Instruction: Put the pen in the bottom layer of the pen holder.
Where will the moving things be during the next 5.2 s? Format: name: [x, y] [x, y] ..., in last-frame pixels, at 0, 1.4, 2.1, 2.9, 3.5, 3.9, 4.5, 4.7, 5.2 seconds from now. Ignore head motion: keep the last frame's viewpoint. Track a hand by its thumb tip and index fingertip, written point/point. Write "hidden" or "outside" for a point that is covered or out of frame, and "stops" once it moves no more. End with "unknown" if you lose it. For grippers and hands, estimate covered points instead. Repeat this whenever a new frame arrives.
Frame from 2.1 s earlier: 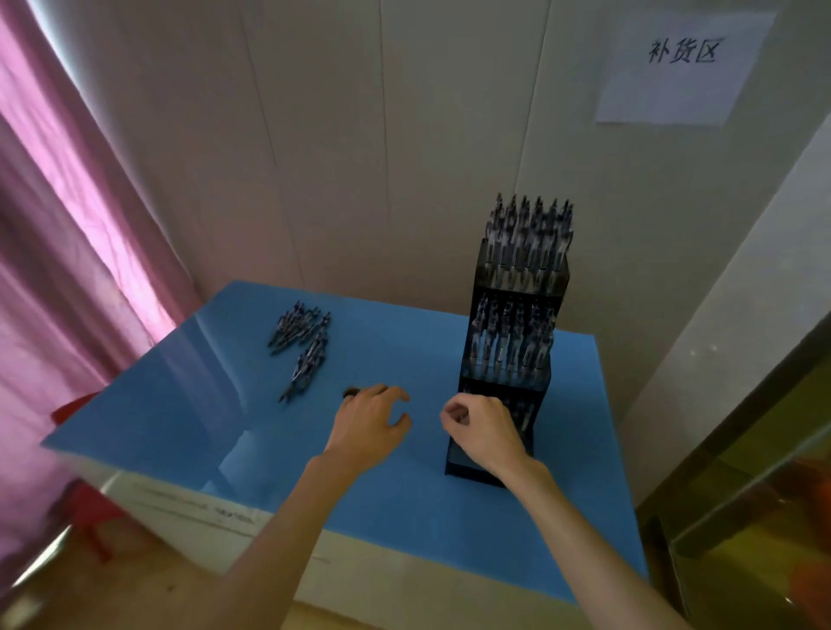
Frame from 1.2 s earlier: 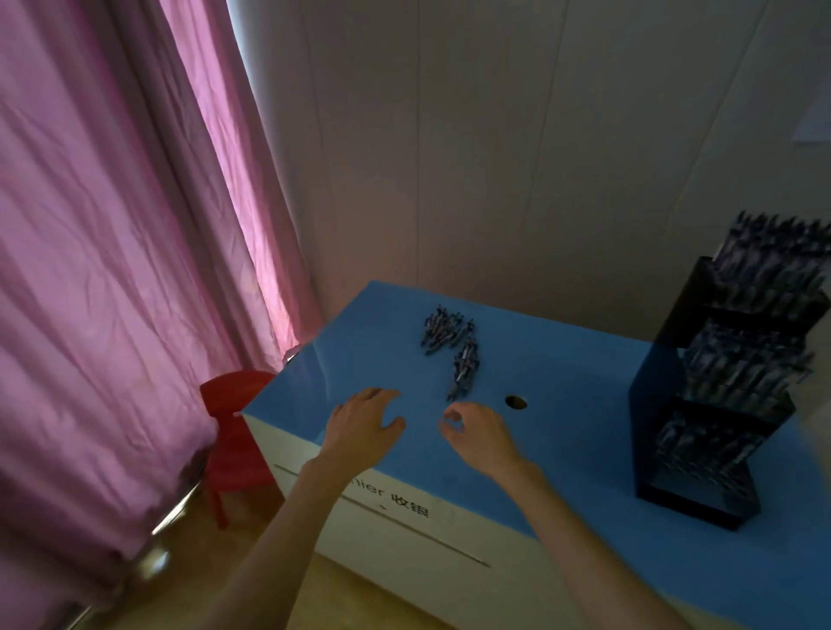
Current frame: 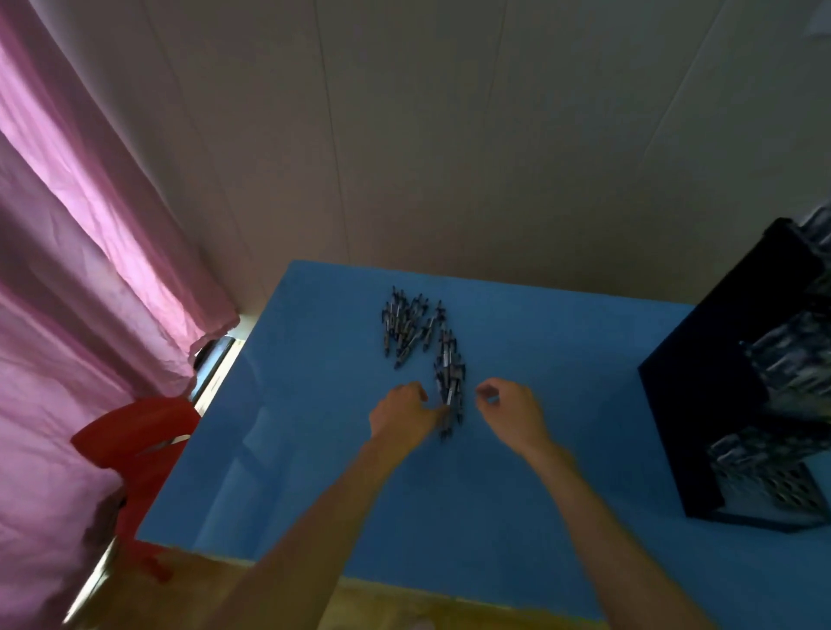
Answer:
bunch of black gel pens: [449, 383] [445, 356] [454, 356] [452, 377] [436, 381] [352, 355] [345, 347] [348, 354] [336, 355]
left hand: [449, 404]/[423, 397] [450, 358]/[438, 372] [456, 366]/[440, 376] [461, 386]/[440, 393] [430, 392]/[420, 398] [364, 356]/[357, 369] [365, 349]/[354, 356] [361, 358]/[351, 370] [346, 341]/[344, 355]
right hand: [480, 396]/[477, 392] [489, 379]/[485, 379] [496, 382]/[491, 381] [498, 385]/[494, 385] [497, 384]/[494, 372] [466, 370]/[463, 358] [470, 387]/[466, 377] [473, 389]/[468, 380] [471, 394]/[465, 387]

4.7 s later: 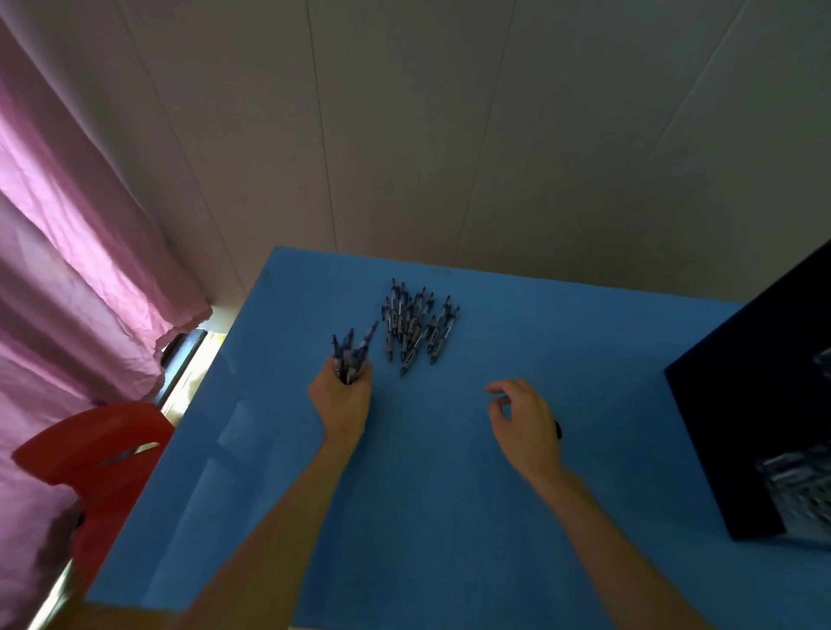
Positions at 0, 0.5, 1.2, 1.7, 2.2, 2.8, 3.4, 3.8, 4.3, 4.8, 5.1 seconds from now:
bunch of black gel pens: [349, 360] [336, 362] [369, 354] [501, 388] [748, 556] outside outside outside outside outside outside
left hand: [364, 364]/[354, 380] [347, 345]/[345, 363] [371, 383]/[367, 381] [511, 425]/[480, 417] [760, 607]/[717, 586] outside outside outside outside outside outside
right hand: [495, 399]/[488, 389] [492, 405]/[484, 396] [487, 398]/[478, 390] [585, 455]/[576, 449] outside outside outside outside outside outside outside

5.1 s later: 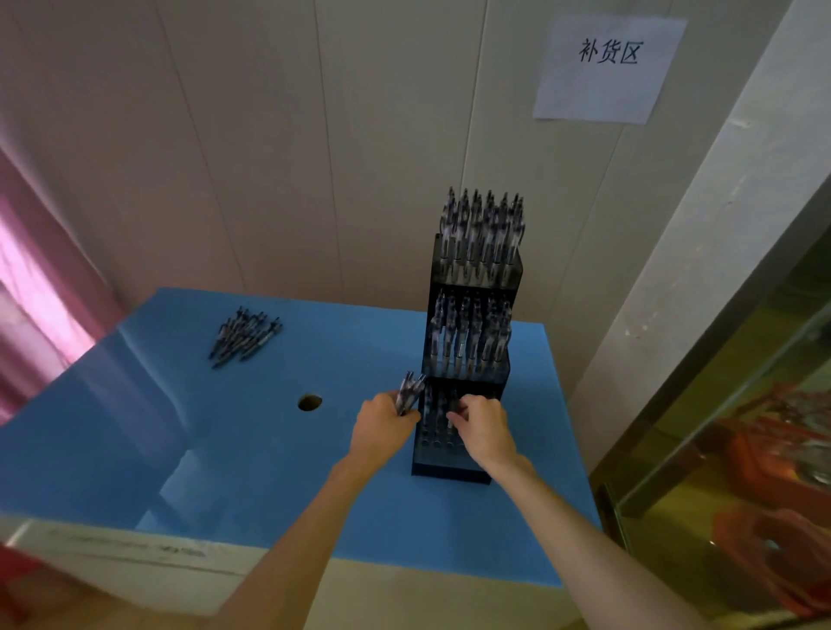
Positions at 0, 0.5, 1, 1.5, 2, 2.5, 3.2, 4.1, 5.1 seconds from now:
bunch of black gel pens: [408, 396] [424, 400] [432, 399] [411, 392] [416, 391] [429, 392] [447, 399] [423, 386] [441, 388]
black gel pen: hidden [432, 398] [456, 393] [476, 400] [467, 416] hidden hidden hidden hidden
black gel pen: hidden hidden hidden hidden hidden hidden [470, 394] [486, 407] hidden
black gel pen: hidden hidden hidden hidden hidden hidden hidden [442, 370] [462, 372]
left hand: [409, 417]/[393, 419] [427, 419]/[424, 426] [439, 420]/[435, 419] [415, 414]/[405, 415] [420, 412]/[408, 413] [434, 417]/[423, 416] [459, 411]/[446, 428] [433, 388]/[408, 409] [452, 391]/[436, 411]
right hand: [450, 411]/[462, 422] [439, 397]/[438, 406] [470, 382]/[467, 385] [481, 385]/[485, 377] [465, 410]/[473, 423] [465, 418]/[466, 427] [483, 387]/[475, 389] [489, 396]/[491, 400] [475, 366]/[472, 365]

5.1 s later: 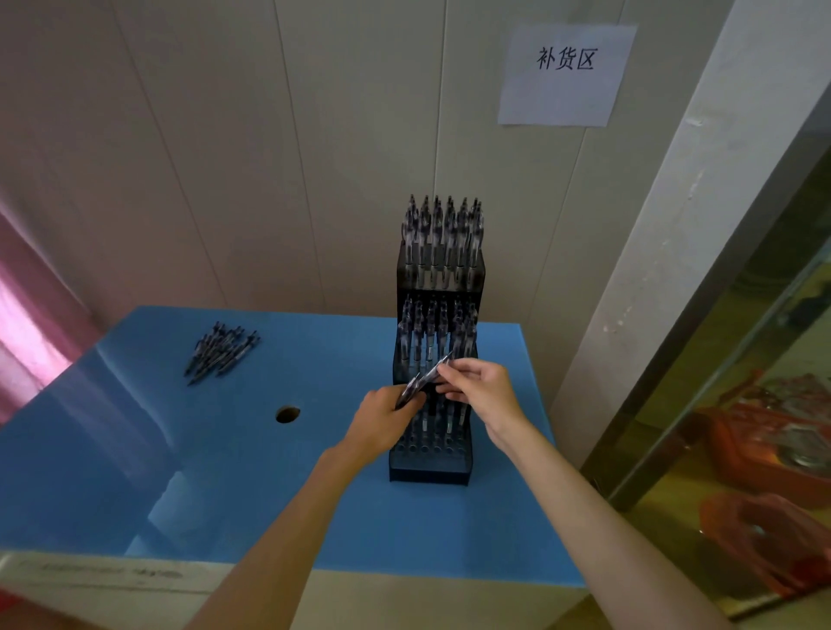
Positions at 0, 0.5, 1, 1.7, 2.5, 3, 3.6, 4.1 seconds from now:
bunch of black gel pens: [409, 392] [395, 394] [391, 390] [395, 404] hidden hidden hidden hidden
black gel pen: [428, 375] [474, 381] [468, 405] hidden hidden hidden hidden hidden
black gel pen: hidden [395, 394] [391, 390] [395, 404] [409, 401] [400, 422] [399, 428] hidden
left hand: [421, 395]/[404, 415] [405, 401]/[382, 416] [404, 393]/[380, 411] [405, 413]/[382, 421] [375, 420]/[373, 405] [359, 416]/[361, 405] [351, 421]/[352, 411] [314, 448]/[303, 412]
right hand: [440, 369]/[438, 368] [492, 366]/[489, 370] [472, 395]/[475, 393] [441, 397]/[440, 408] [412, 386]/[415, 389] [399, 409]/[401, 417] [400, 429]/[405, 438] [335, 450]/[337, 429]

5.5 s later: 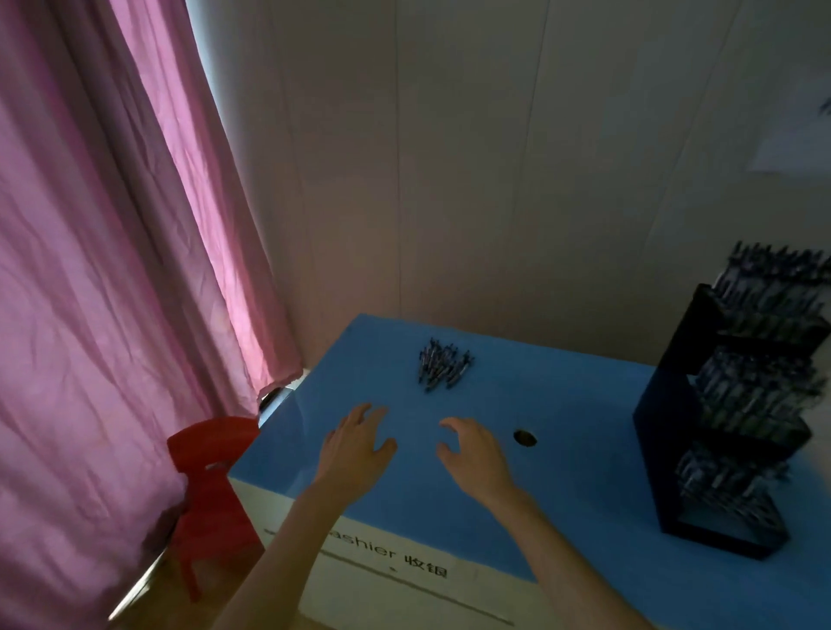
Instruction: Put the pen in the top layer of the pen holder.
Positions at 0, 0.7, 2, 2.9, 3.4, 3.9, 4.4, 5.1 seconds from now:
bunch of black gel pens: [435, 362] [435, 362] [425, 349] [434, 352] [429, 344] [443, 351] [417, 347] [392, 354]
left hand: [392, 435]/[385, 404] [407, 363]/[405, 360] [415, 347]/[407, 351] [439, 356]/[424, 361] [427, 353]/[420, 360] [439, 360]/[428, 361] [416, 360]/[412, 359] [401, 348]/[400, 358]
right hand: [439, 438]/[442, 417] [453, 380]/[456, 373] [481, 375]/[482, 371] [488, 385]/[488, 380] [494, 389]/[493, 384] [489, 387]/[488, 381] [477, 382]/[476, 374] [470, 393]/[470, 383]

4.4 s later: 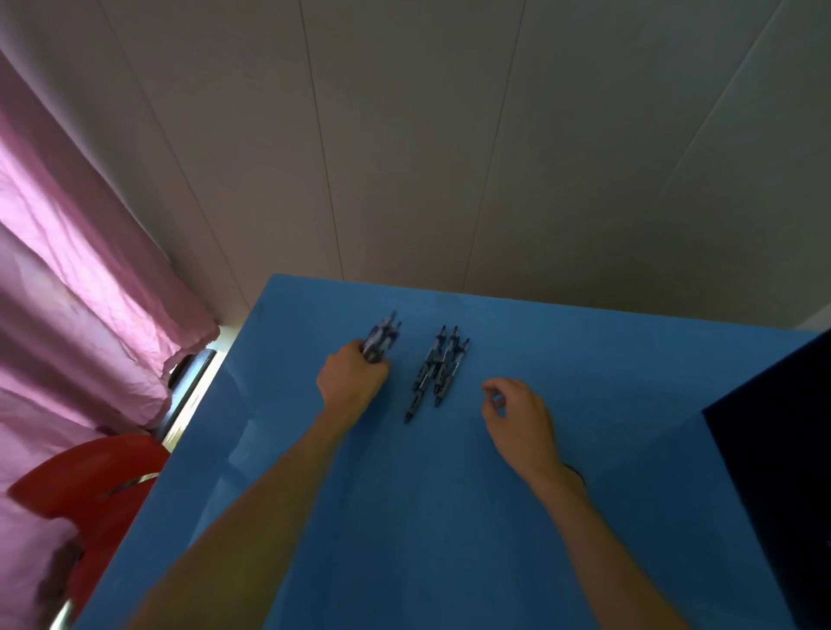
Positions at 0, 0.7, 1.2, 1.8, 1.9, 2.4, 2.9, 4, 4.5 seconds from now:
bunch of black gel pens: [379, 340] [341, 371] [366, 373] [567, 504] [623, 538] outside outside outside outside
left hand: [381, 365]/[375, 363] [355, 357]/[355, 375] [371, 394]/[367, 401] [563, 531]/[531, 545] [617, 570]/[587, 583] outside outside outside outside
right hand: [487, 399]/[483, 384] [481, 421]/[476, 401] [491, 438]/[487, 419] [693, 577]/[681, 559] outside/[759, 616] outside outside outside outside

